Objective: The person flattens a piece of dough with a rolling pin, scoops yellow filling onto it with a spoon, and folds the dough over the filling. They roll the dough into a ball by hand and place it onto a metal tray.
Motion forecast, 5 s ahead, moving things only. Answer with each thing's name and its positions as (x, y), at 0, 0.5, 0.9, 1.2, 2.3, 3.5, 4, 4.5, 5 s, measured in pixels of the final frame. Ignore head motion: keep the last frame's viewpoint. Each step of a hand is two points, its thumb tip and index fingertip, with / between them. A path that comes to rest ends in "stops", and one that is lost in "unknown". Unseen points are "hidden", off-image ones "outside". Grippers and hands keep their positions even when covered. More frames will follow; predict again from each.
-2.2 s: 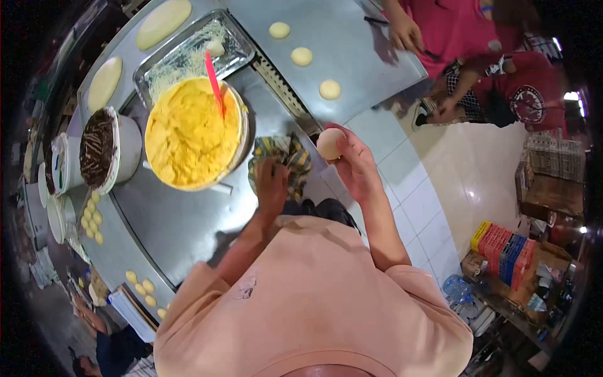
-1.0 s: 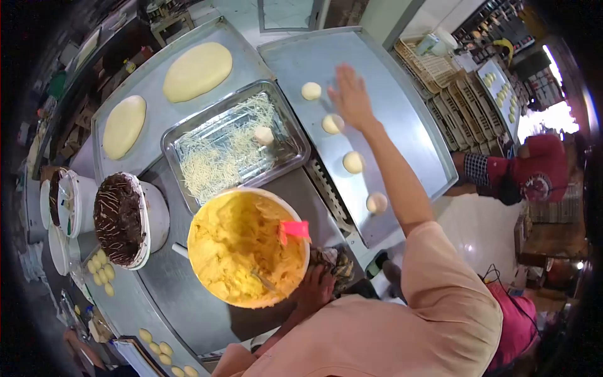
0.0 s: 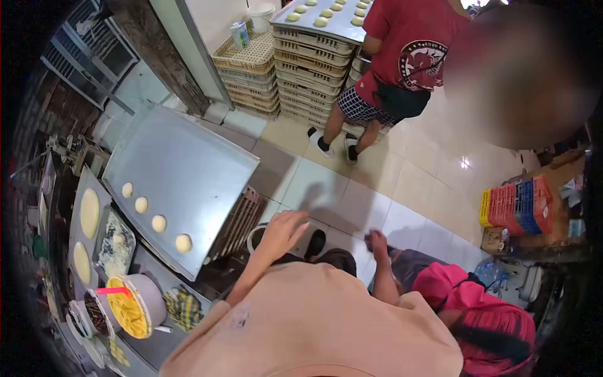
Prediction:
crate stack topped with a metal tray of buns: (318, 40) (318, 40) (326, 22) (327, 24) (330, 27) (326, 15) (328, 15) (318, 23) (335, 20)
beige crate stack holding bowls: hidden (384, 27) (384, 27) (384, 27) (400, 38) (435, 29) (424, 18) (422, 12) (425, 19)
left hand: (304, 224)/(303, 215) (306, 80)/(314, 84) (295, 46)/(305, 51) (295, 42)/(305, 47) (297, 44)/(302, 48) (305, 45)/(309, 48) (310, 41)/(308, 50) (299, 55)/(302, 61) (318, 40)/(318, 45)
right hand: (371, 230)/(368, 230) (368, 190)/(365, 190) (340, 87)/(345, 83) (361, 65)/(371, 61) (384, 73)/(394, 76) (403, 67)/(413, 70) (404, 73)/(408, 73) (406, 73)/(408, 73) (411, 70)/(416, 71)

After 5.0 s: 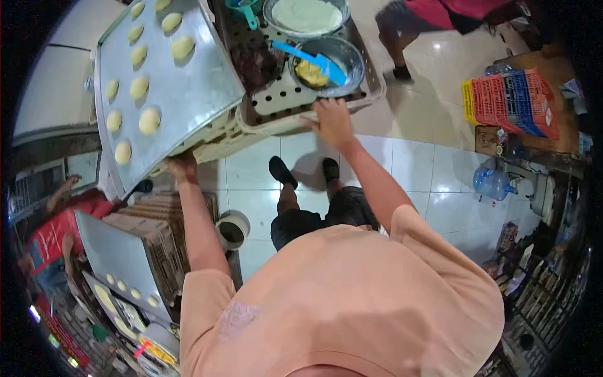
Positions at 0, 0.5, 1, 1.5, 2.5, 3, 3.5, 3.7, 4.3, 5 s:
crate stack topped with a metal tray of buns: (162, 90) (188, 142) (263, 214) (313, 276) (366, 308) (383, 302) (389, 326) (387, 320) (394, 329) outside
beige crate stack holding bowls: (301, 57) (375, 155) (423, 254) (418, 322) (426, 343) (438, 348) (438, 348) (438, 348) (438, 348) hidden
left hand: (160, 147)/(169, 133) (192, 206)/(198, 188) (245, 257)/(249, 245) (276, 285)/(280, 273) (264, 291)/(270, 285) (263, 291)/(267, 285) (295, 278)/(300, 268) (307, 275)/(313, 265) (337, 294)/(338, 276) (369, 350)/(372, 342)
right hand: (303, 123)/(317, 110) (353, 176)/(362, 161) (382, 236)/(392, 225) (385, 286)/(395, 280) (397, 309)/(401, 308) (356, 304)/(363, 296) (376, 311)/(377, 301) (352, 307)/(353, 300) (326, 313)/(325, 311) (362, 290)/(361, 288)

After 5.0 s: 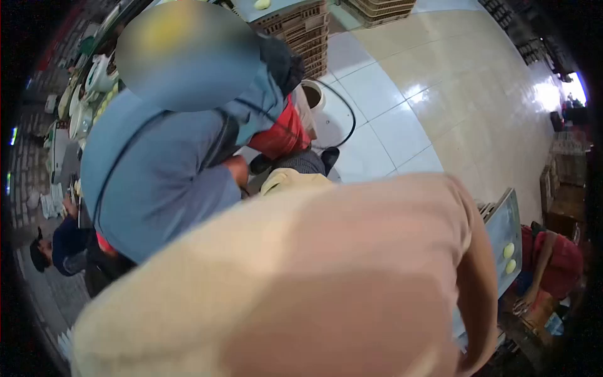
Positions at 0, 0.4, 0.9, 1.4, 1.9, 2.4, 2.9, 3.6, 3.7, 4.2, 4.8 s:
yellow and dark checked cloth: (212, 58) (212, 58) (212, 58) (212, 58) (212, 58) (212, 58) (212, 58) (212, 58) (212, 58) (212, 58) (197, 84)
left hand: (419, 283)/(426, 274) (432, 239)/(438, 234) (488, 15)/(486, 5) (473, 0)/outside (338, 175)/(352, 181) (329, 178)/(339, 183) (284, 168)/(288, 175) (276, 97)/(281, 105) (275, 78)/(280, 87) (207, 46)/(217, 46) (181, 79)/(197, 76)
right hand: (379, 250)/(376, 250) (390, 218)/(388, 218) (425, 160)/(423, 162) (422, 106)/(420, 108) (405, 118)/(404, 120) (397, 87)/(396, 89) (386, 135)/(387, 139) (343, 58)/(348, 63) (336, 54)/(342, 61) (221, 69)/(217, 65) (180, 63)/(187, 65)

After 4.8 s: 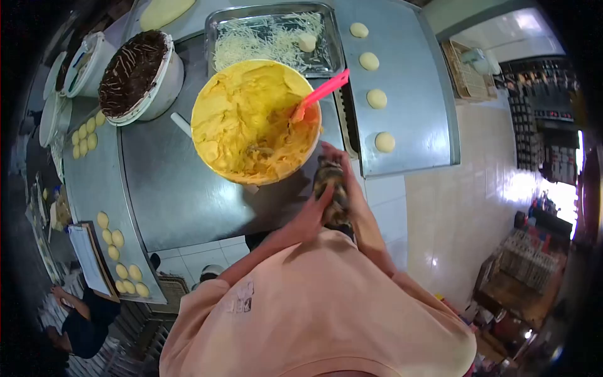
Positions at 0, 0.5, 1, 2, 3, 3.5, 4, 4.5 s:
yellow and dark checked cloth: (332, 191) (323, 179) (309, 180) (305, 190) stops
white rolling pin: (185, 126) (185, 126) (185, 126) (185, 126) (174, 176) (143, 203) (166, 207) (184, 238)
piece of pale dough: hidden hidden hidden (95, 133) (136, 188) (172, 224) (199, 220) (199, 220)
left hand: (322, 185)/(332, 176) (317, 195)/(334, 192) (190, 247)/(186, 242) (98, 127)/(86, 130) (163, 203)/(155, 200) (178, 227)/(167, 225) (185, 249)/(172, 236) (174, 229)/(162, 211)
right hand: (339, 165)/(328, 154) (320, 183)/(329, 163) (274, 209)/(276, 205) (298, 263)/(309, 255) (216, 200)/(223, 195) (191, 234)/(191, 224) (208, 223)/(204, 209) (212, 235)/(208, 221)

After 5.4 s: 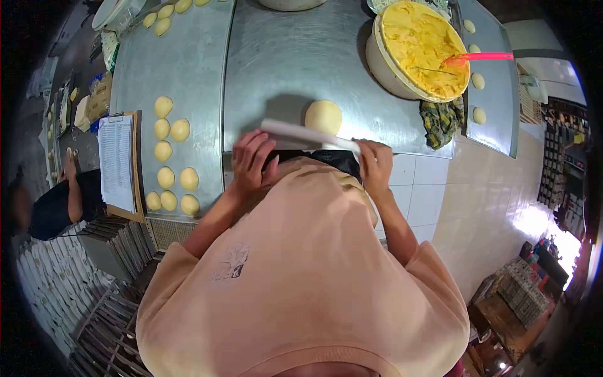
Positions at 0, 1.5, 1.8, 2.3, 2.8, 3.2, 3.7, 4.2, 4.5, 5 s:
white rolling pin: (314, 137) (350, 63) stops
piece of pale dough: (323, 118) (309, 86) (321, 53) (353, 20) (377, 22) (426, 43) (378, 7) (378, 17) (404, 31) (378, 20)
metal spoon: (433, 70) (430, 66) (447, 48) (419, 64) (449, 66) (450, 46) (445, 53) (435, 65) (437, 29) (447, 50)
left hand: (284, 153)/(281, 132) (284, 75)/(308, 77) (287, 39)/(322, 45) outside/(347, 13) outside/(372, 15) (380, 4)/(422, 36) outside/(380, 0) outside/(379, 8) outside/(405, 23) outside/(384, 15)
right hand: (360, 150)/(361, 137) (439, 78)/(442, 73) (461, 66)/(464, 64) (428, 77)/(432, 78) (463, 77)/(459, 86) (460, 61)/(457, 65) (462, 70)/(464, 76) (450, 72)/(451, 84) (452, 53)/(451, 56) (456, 64)/(458, 66)

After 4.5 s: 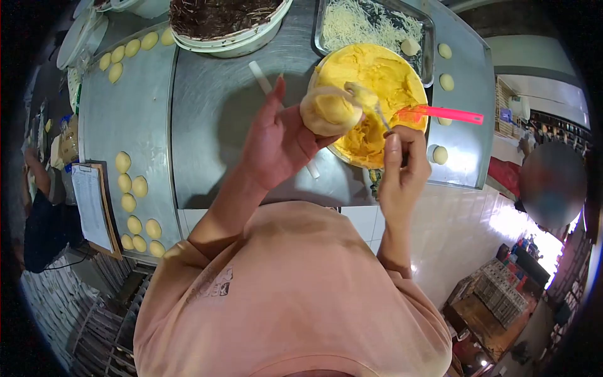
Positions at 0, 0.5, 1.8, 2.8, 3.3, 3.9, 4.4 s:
piece of pale dough: (331, 110) (296, 103) (201, 166) (177, 203) (158, 210) (132, 257) (127, 274)
metal spoon: (374, 107) (384, 132) (359, 146) stops
left hand: (276, 77)/(338, 93) (253, 78)/(311, 87) (167, 164)/(187, 161) (184, 225)/(159, 181) (150, 206)/(140, 193) (127, 246)/(102, 263) (78, 265)/(64, 201)
right hand: (389, 137)/(389, 137) (395, 145)/(398, 146) (220, 167)/(218, 152) (195, 228)/(186, 152) (174, 218)/(162, 205) (157, 260)/(134, 258) (152, 272)/(136, 275)

